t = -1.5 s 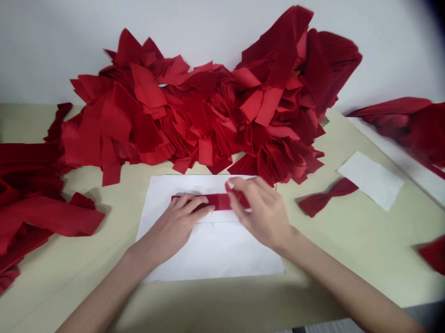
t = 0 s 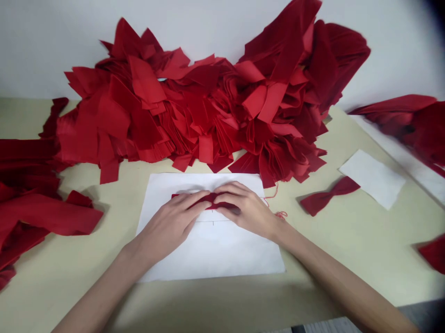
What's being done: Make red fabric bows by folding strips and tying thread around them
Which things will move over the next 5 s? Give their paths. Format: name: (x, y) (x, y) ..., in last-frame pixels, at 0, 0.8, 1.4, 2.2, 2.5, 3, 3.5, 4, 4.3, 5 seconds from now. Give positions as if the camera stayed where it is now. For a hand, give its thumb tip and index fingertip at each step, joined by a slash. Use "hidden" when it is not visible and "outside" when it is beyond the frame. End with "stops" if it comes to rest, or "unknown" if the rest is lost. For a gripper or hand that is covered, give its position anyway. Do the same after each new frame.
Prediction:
left hand: (197, 212)/(211, 207) (200, 215)/(214, 206) (200, 213)/(212, 205) (206, 208)/(209, 207) (205, 208)/(207, 210) (206, 209)/(207, 209) (205, 208)/(207, 211) (204, 207)/(207, 213) (206, 201)/(205, 217) (208, 199)/(206, 195)
right hand: (218, 208)/(213, 206) (251, 196)/(246, 195) (250, 196)/(246, 196) (246, 207)/(245, 205) (247, 206)/(245, 206) (249, 198)/(242, 200) (250, 196)/(245, 201) (250, 197)/(247, 204) (249, 196)/(249, 196) (221, 194)/(219, 198)

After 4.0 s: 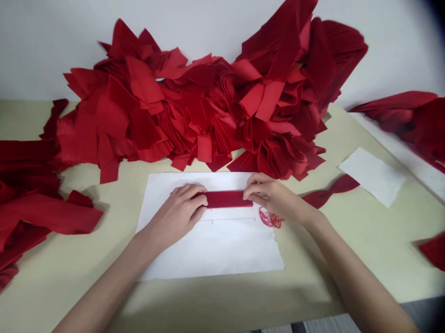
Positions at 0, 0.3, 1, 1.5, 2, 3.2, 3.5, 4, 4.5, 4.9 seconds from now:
left hand: (203, 205)/(206, 211) (204, 200)/(204, 216) (207, 198)/(205, 194) (207, 199)/(207, 193) (211, 194)/(203, 202) (206, 193)/(203, 200) (206, 195)/(205, 199) (204, 194)/(208, 198) (205, 190)/(204, 199) (201, 204)/(202, 216)
right hand: (249, 195)/(246, 203) (248, 195)/(248, 194) (220, 192)/(218, 197) (220, 193)/(216, 198) (220, 194)/(217, 201) (215, 204)/(216, 210) (216, 197)/(214, 201) (219, 193)/(215, 198) (220, 189)/(218, 195) (221, 207)/(220, 212)

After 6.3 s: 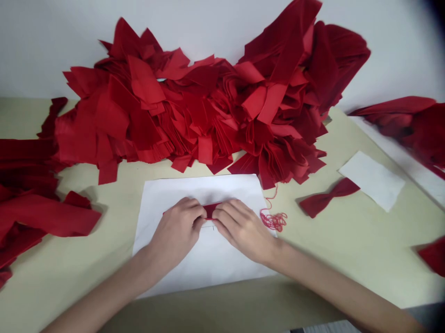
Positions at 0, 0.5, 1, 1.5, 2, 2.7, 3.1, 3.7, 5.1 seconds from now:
left hand: (200, 215)/(205, 224) (200, 214)/(207, 222) (202, 214)/(207, 223) (202, 208)/(205, 217) (201, 204)/(206, 213) (199, 203)/(203, 213) (201, 203)/(202, 214) (195, 212)/(199, 219) (201, 211)/(200, 219)
right hand: (220, 219)/(215, 219) (247, 208)/(237, 208) (217, 218)/(217, 220) (220, 207)/(216, 216) (219, 205)/(215, 211) (218, 203)/(215, 209) (217, 203)/(217, 209) (218, 208)/(220, 212) (217, 209)/(220, 215)

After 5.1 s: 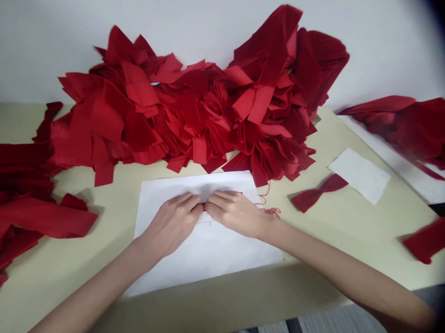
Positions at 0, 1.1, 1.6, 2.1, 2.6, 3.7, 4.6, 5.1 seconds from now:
red fabric bow strip: (204, 207) (208, 218) (210, 220) (208, 220) (206, 221) (206, 219) (203, 218) (205, 205)
left hand: (196, 209)/(195, 217) (197, 213)/(195, 226) (200, 219)/(202, 227) (198, 223)/(198, 231) (192, 223)/(194, 234) (188, 227)/(200, 233) (184, 226)/(200, 234) (161, 213)/(177, 210)

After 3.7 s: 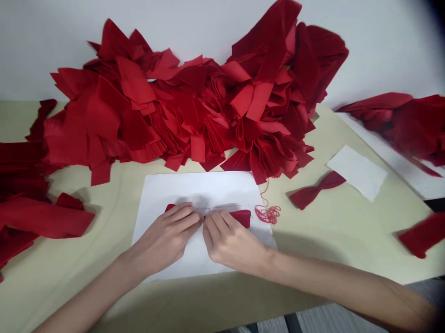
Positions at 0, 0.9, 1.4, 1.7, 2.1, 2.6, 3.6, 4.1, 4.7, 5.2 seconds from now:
red fabric bow strip: (204, 217) (201, 216) (204, 203) (214, 213) (204, 237) (199, 227) (195, 219) (184, 211) (171, 205) (183, 207)
left hand: (187, 226)/(199, 232) (182, 224)/(199, 232) (159, 211)/(175, 209) (187, 211)/(192, 206) (199, 231)/(204, 232) (197, 223)/(197, 238) (196, 226)/(193, 216) (185, 208)/(183, 209) (172, 201)/(168, 200) (185, 205)/(181, 208)
right hand: (210, 228)/(210, 225) (210, 225)/(211, 228) (212, 205)/(214, 211) (209, 207)/(207, 217) (199, 233)/(198, 244) (197, 222)/(198, 233) (200, 217)/(198, 223) (196, 234)/(197, 216) (215, 216)/(210, 195) (206, 211)/(210, 211)

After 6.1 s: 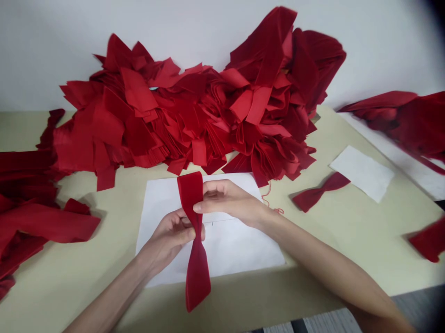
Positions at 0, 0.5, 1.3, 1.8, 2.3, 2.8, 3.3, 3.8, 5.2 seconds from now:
red fabric bow strip: (197, 235) (190, 225) (190, 224) (190, 220) (190, 219) (191, 220) (192, 223) (194, 225) (173, 208)
red thread: (277, 211) (277, 211) (277, 211) (277, 211) (277, 211) (268, 215) (265, 214) (266, 215) (223, 216)
left hand: (199, 227)/(199, 226) (191, 221)/(188, 223) (190, 217)/(190, 213) (188, 214)/(189, 213) (190, 214)/(189, 212) (190, 215)/(190, 210) (189, 216)/(184, 217) (194, 220)/(189, 219) (175, 206)/(166, 207)
right hand: (194, 209)/(194, 207) (247, 167)/(242, 167) (268, 175)/(264, 172) (266, 173)/(262, 174) (273, 166)/(270, 166) (266, 173)/(262, 174) (250, 182)/(249, 188) (210, 218)/(209, 223) (248, 219)/(244, 228)

